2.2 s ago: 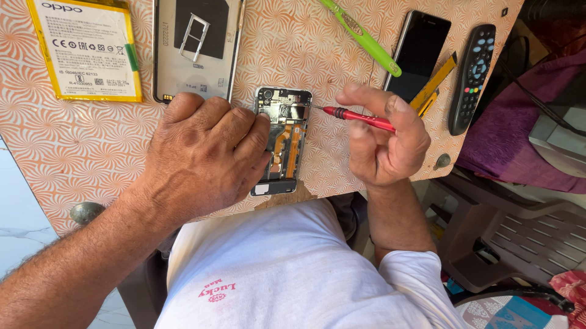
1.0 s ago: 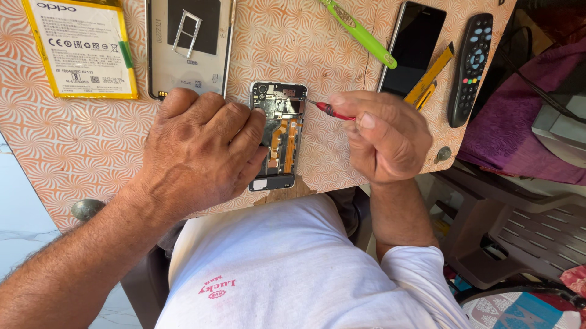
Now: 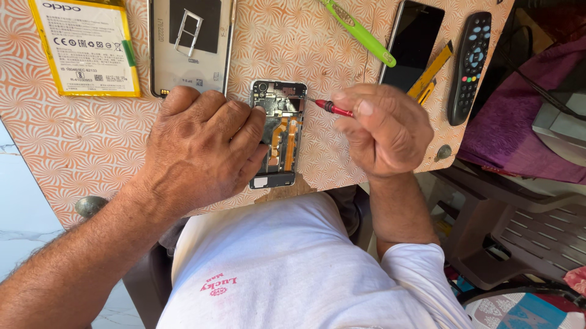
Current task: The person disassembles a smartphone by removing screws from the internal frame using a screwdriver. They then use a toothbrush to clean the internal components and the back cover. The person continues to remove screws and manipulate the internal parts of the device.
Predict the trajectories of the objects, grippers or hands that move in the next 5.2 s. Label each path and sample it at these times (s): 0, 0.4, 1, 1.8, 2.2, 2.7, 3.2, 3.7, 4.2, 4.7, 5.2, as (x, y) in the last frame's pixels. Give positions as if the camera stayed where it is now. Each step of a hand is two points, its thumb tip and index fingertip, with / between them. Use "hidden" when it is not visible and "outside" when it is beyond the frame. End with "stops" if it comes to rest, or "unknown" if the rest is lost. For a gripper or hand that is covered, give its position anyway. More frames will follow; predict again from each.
red precision screwdriver: (346, 111) (347, 108) (350, 112) (347, 111) (346, 123) (342, 125) (344, 114) (371, 86) (318, 27) outside (264, 2)
left hand: (262, 146)/(256, 113) (263, 144)/(257, 113) (262, 144)/(259, 113) (264, 149)/(259, 118) (263, 157)/(258, 126) (263, 158)/(258, 127) (255, 155)/(256, 121) (253, 175)/(255, 162) (248, 204)/(240, 198) (244, 200)/(237, 195) (242, 183)/(235, 177)
right hand: (340, 124)/(360, 102) (346, 116)/(357, 98) (346, 122)/(361, 100) (352, 112)/(356, 99) (342, 129)/(360, 115) (342, 128)/(358, 112) (349, 115)/(365, 101) (376, 86)/(410, 49) (323, 35)/outside outside (262, 0)/outside

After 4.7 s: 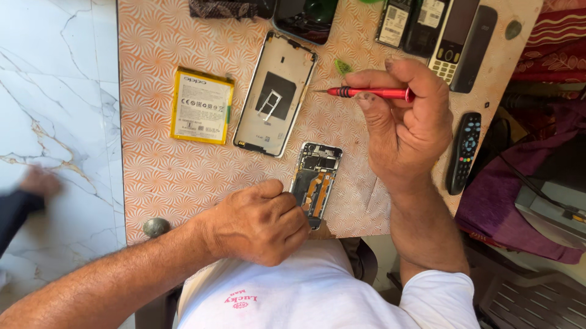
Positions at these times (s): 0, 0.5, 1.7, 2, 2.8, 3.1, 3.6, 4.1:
red precision screwdriver: (366, 92) (348, 97) (382, 163) stops
left hand: (291, 231)/(289, 225) (289, 216)/(285, 211) (297, 195)/(296, 188) (298, 197)/(298, 186) (297, 195)/(298, 184) (298, 196)/(297, 185) stops
right hand: (366, 95)/(394, 67) (348, 97)/(374, 69) (381, 165)/(406, 156) (381, 164)/(406, 155) (381, 164)/(406, 156) (374, 165)/(390, 157) (376, 170)/(394, 162) (374, 167)/(397, 154)

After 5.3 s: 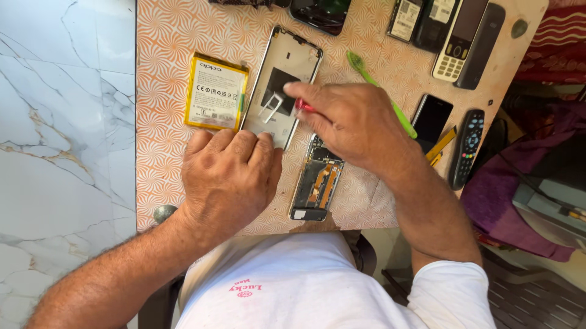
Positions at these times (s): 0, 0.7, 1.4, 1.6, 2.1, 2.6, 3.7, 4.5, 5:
red precision screwdriver: (303, 106) (322, 72) (286, 110) (280, 100) (278, 153) (342, 59) hidden (369, 176) (350, 188)
silver phone back cover: (282, 88) (282, 88) (282, 88) (282, 88) (282, 88) (282, 100) (296, 116) (298, 101) (299, 92)
silver SIM card tray: (272, 108) (272, 108) (272, 108) (268, 113) (265, 181) stops
left hand: (277, 149)/(267, 141) (277, 149)/(263, 143) (250, 127)/(249, 131) (217, 126)/(218, 120) (216, 136)/(215, 126) (245, 162)/(246, 159) (265, 131)/(265, 127) unknown
right hand: (299, 112)/(295, 86) (317, 79)/(299, 54) (284, 109)/(278, 96) (277, 113)/(278, 99) (282, 150)/(281, 145) (309, 79)/(327, 63) (395, 132)/(393, 145) (362, 171)/(378, 158) (357, 177)/(371, 164)

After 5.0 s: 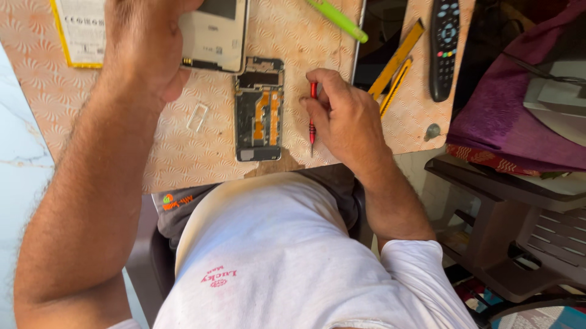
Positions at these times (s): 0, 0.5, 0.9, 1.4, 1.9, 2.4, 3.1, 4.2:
red precision screwdriver: (312, 117) (295, 120) stops
silver phone back cover: (212, 14) (206, 5) (211, 22) (209, 31) (212, 36) (233, 24) (211, 19) (206, 6)
small thin metal tool: hidden hidden hidden hidden (310, 122) (402, 100) (423, 99) (360, 91)
left hand: outside/(183, 11) outside outside outside (108, 3)/(238, 14) outside/(261, 1) outside/(244, 14) outside
right hand: (307, 98)/(315, 76) (329, 41)/(333, 11) (304, 23)/outside (296, 110)/(298, 82) (310, 125)/(315, 114) (393, 101)/(407, 88) (409, 94)/(419, 87) (350, 91)/(353, 75)

